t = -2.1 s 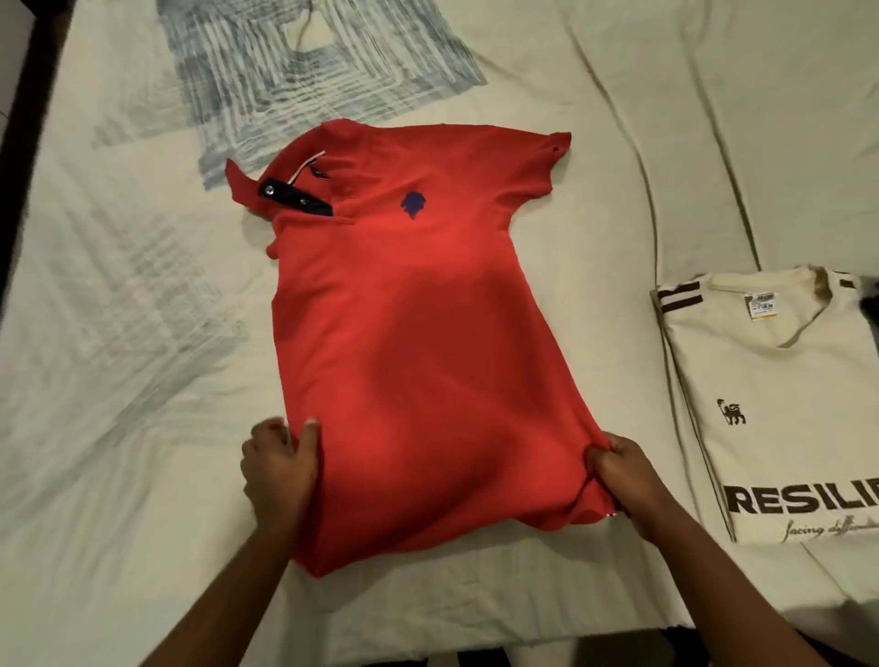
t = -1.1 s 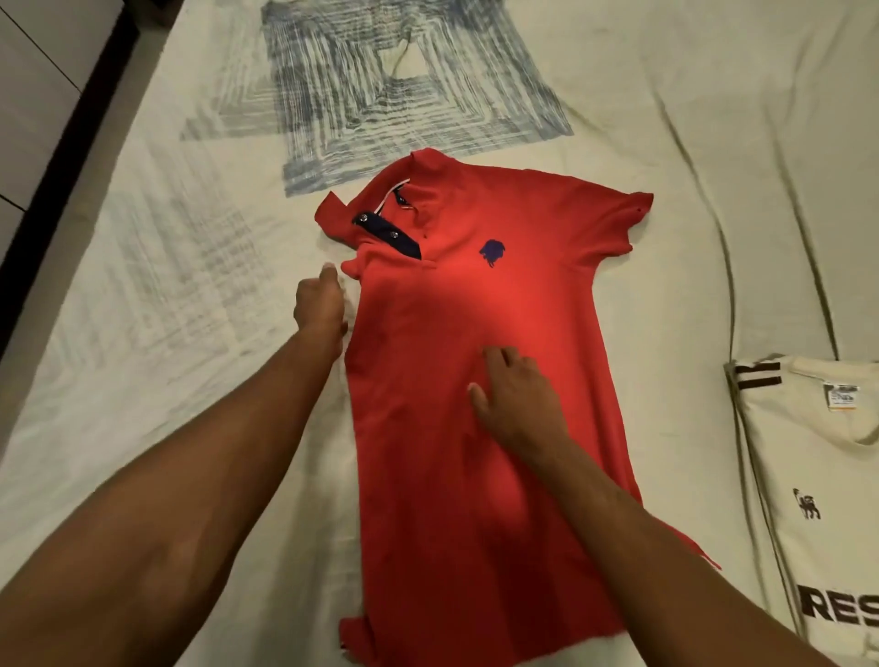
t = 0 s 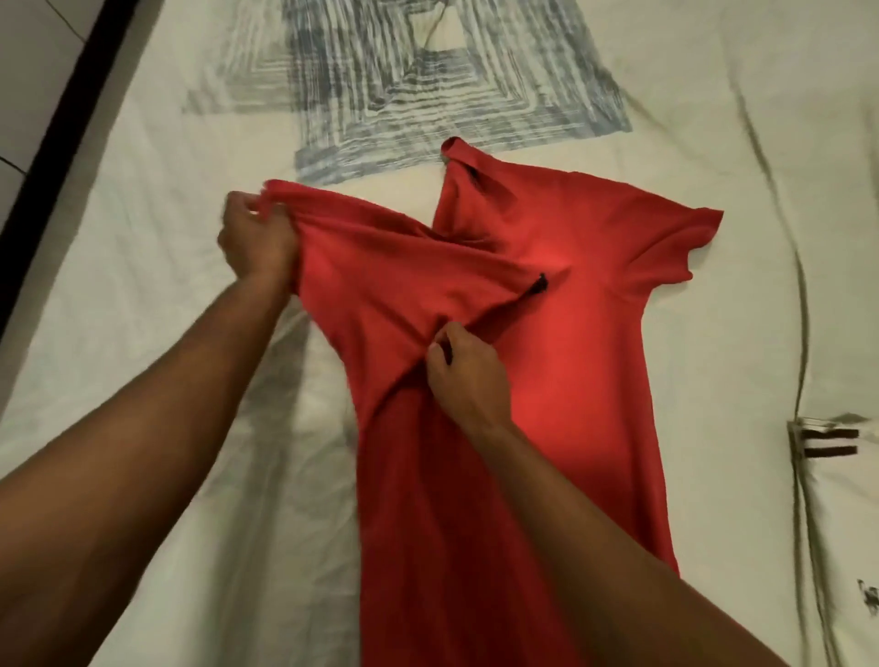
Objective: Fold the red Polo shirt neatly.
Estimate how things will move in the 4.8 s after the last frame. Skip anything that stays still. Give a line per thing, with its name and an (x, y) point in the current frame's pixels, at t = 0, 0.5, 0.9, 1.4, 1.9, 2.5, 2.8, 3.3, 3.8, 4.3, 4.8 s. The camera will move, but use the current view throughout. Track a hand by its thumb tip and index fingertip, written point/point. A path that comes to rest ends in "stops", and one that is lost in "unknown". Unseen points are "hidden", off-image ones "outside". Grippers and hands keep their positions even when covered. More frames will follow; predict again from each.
red polo shirt: (501, 440) (482, 445) (477, 433) (463, 408) (462, 396) (463, 409) (463, 406) (460, 400) (461, 406) stops
left hand: (270, 201)/(270, 206) (277, 255)/(267, 250) (429, 258)/(412, 249) (412, 203)/(400, 204) (347, 131)/(358, 115) (406, 151)/(384, 143) (367, 135)/(365, 127) (416, 204)/(412, 206) (424, 219)/(411, 216) (427, 218)/(423, 216) (430, 222)/(436, 216)
right hand: (435, 346)/(439, 353) (428, 355)/(431, 352) (452, 312)/(452, 310) (442, 205)/(454, 190) (444, 182)/(457, 182) (428, 142)/(450, 124) (475, 122)/(478, 115) (431, 206)/(458, 199) (441, 210)/(460, 210) (457, 213)/(457, 221) (441, 225)/(438, 222)

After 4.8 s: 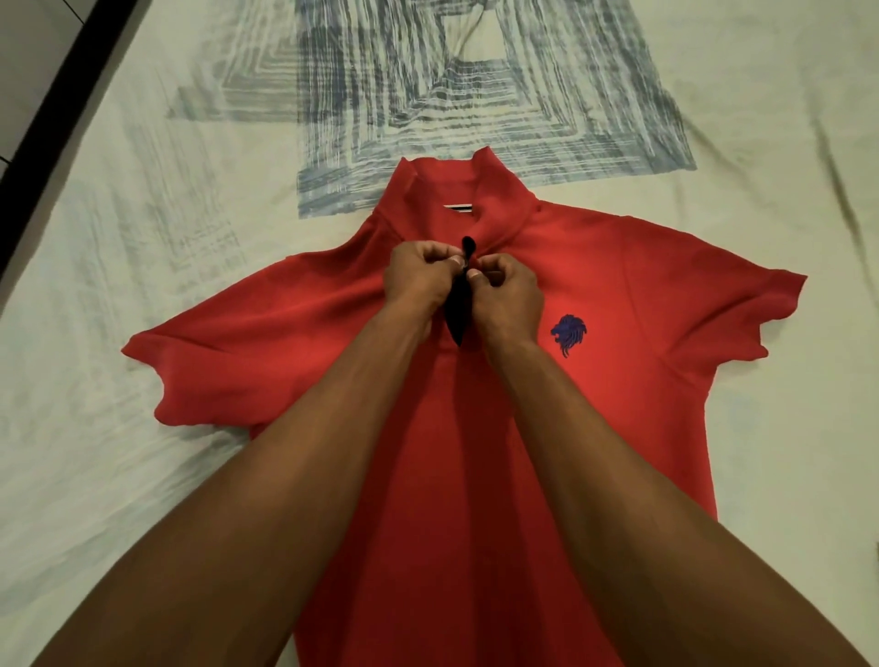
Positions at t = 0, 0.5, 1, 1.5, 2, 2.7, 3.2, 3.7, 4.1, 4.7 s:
left hand: (455, 266)/(464, 262) (454, 258)/(459, 261) (474, 254)/(453, 253) (451, 253)/(449, 253) (446, 259)/(451, 242) (453, 259)/(468, 251) (457, 251)/(454, 245) (460, 257)/(446, 247) (450, 247)/(439, 244) (459, 306)/(452, 293)
right hand: (470, 274)/(466, 270) (465, 268)/(460, 271) (475, 273)/(469, 268) (457, 261)/(462, 274) (469, 261)/(470, 264) (469, 270)/(480, 269) (474, 268)/(480, 268) (471, 269)/(485, 276) (464, 261)/(481, 273) (479, 295)/(483, 291)

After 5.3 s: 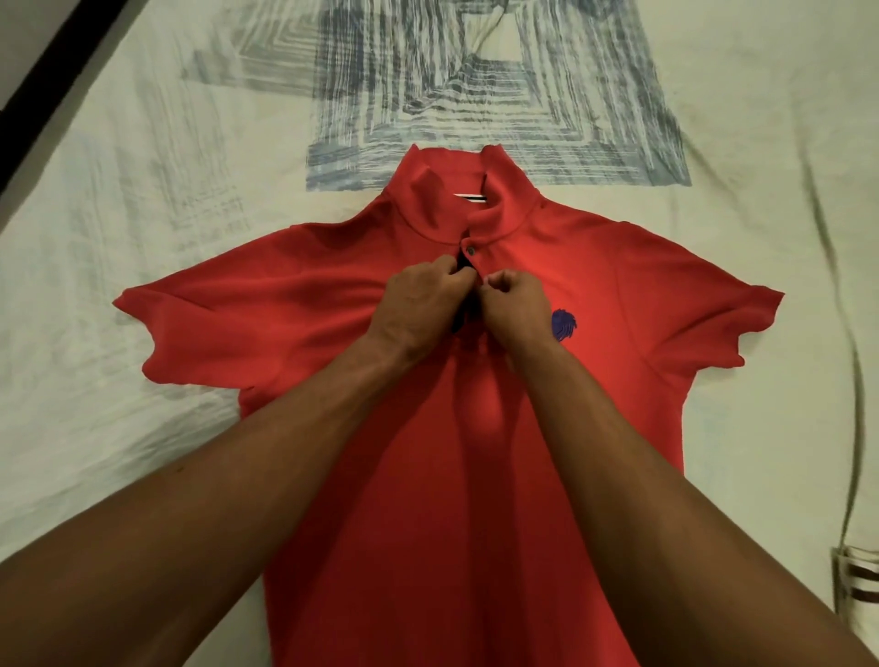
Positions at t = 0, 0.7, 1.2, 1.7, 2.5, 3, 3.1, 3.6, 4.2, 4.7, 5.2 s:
red polo shirt: (470, 488) (469, 490) (470, 490) (471, 488) (469, 488) (468, 485) (470, 487) (470, 484) (463, 461) stops
left hand: (463, 298)/(454, 296) (453, 286)/(465, 289) (474, 281)/(467, 294) (454, 289)/(451, 287) (457, 290)/(451, 285) (463, 240)/(462, 241) (462, 244)/(462, 241) (454, 225)/(455, 221) (422, 156)/(401, 155) (392, 148)/(399, 151) (394, 144)/(380, 140)
right hand: (478, 295)/(470, 298) (475, 294)/(467, 296) (466, 297)/(458, 299) (471, 297)/(461, 301) (462, 298)/(468, 300) (448, 317)/(477, 293) (448, 317)/(479, 294) (470, 298)/(473, 295) (476, 156)/(513, 145) (528, 137)/(524, 149) (529, 147)/(527, 153)

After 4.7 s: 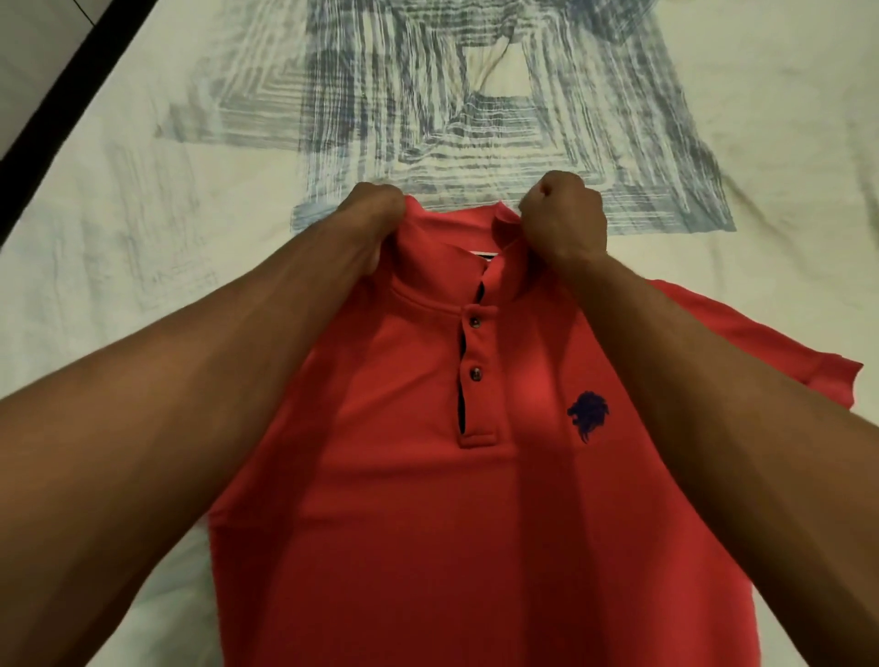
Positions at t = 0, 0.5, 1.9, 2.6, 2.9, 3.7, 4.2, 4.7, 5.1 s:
red polo shirt: (478, 578) (480, 583) (483, 589) stops
left hand: (386, 206)/(395, 206) (388, 203)/(374, 195) (540, 298)/(528, 260) (376, 245)/(413, 228) (377, 248)/(401, 231) (388, 232)/(375, 225) (378, 215)/(385, 232) (404, 206)/(389, 215) (403, 244)/(374, 250)
right hand: (542, 189)/(538, 200) (544, 202)/(541, 207) (563, 279)/(569, 238) (435, 272)/(433, 231) (445, 263)/(437, 239) (421, 285)/(431, 271) (411, 318)/(421, 290) (433, 288)/(456, 258) (563, 280)/(569, 240)

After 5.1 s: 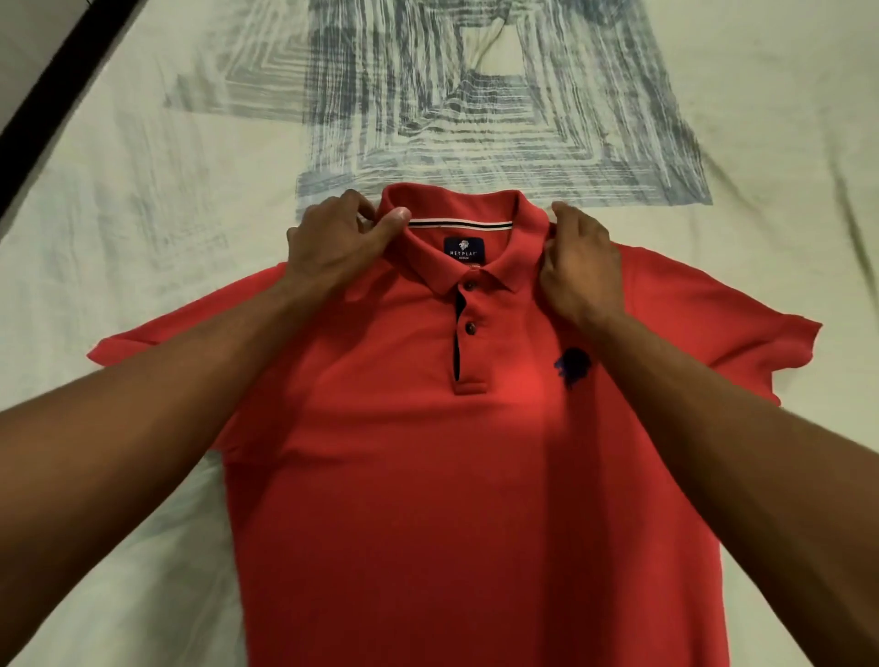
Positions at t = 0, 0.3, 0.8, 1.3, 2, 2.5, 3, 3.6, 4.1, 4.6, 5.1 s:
red polo shirt: (475, 529) (472, 516) (473, 522) (505, 630) outside hidden (830, 565) outside outside outside outside
left hand: (404, 207)/(375, 217) (395, 189)/(383, 196) (373, 238)/(360, 239) (495, 336)/(496, 304) unknown
right hand: (551, 246)/(558, 210) (569, 210)/(577, 205) (563, 256)/(576, 250) (690, 370)/(696, 371) unknown

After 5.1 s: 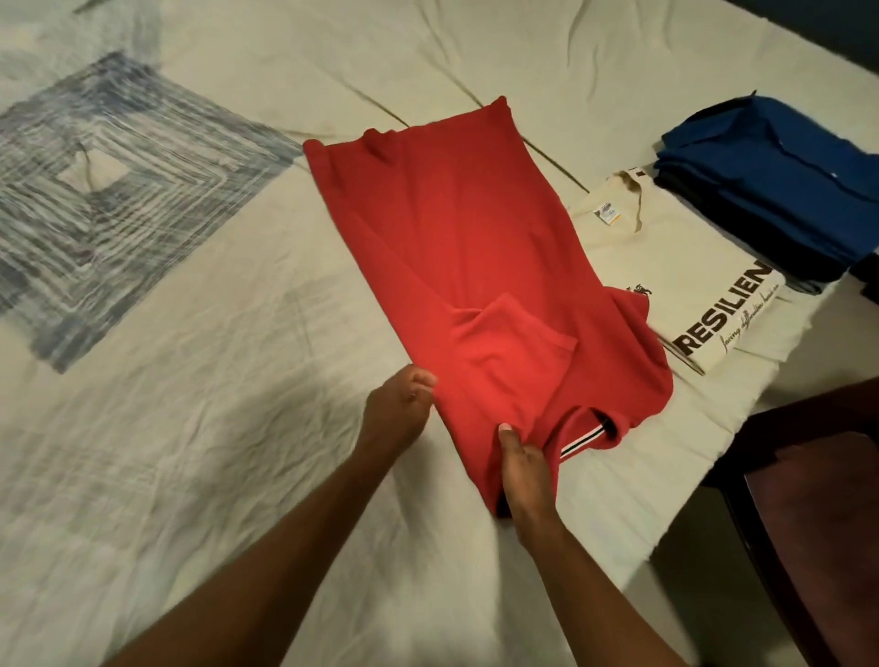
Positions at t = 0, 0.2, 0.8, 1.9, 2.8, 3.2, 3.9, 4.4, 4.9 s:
red polo shirt: (488, 296) (488, 294) (489, 288) (509, 281) (502, 278) (499, 277) (508, 294) (504, 294) (508, 305)
left hand: (429, 387)/(438, 386) (415, 368)/(424, 361) (349, 264)/(368, 247) (351, 154)/(344, 131) (347, 136)/(323, 132) (408, 264)/(399, 250) (511, 316)/(521, 294) (469, 393)/(457, 406) (498, 489)/(473, 486)
right hand: (508, 423)/(498, 446) (504, 426)/(522, 429) (402, 285)/(414, 271) (420, 251)/(435, 260) (409, 244)/(425, 263) (433, 248)/(447, 266) (567, 341)/(583, 340) (470, 467)/(497, 444) (506, 446)/(531, 429)

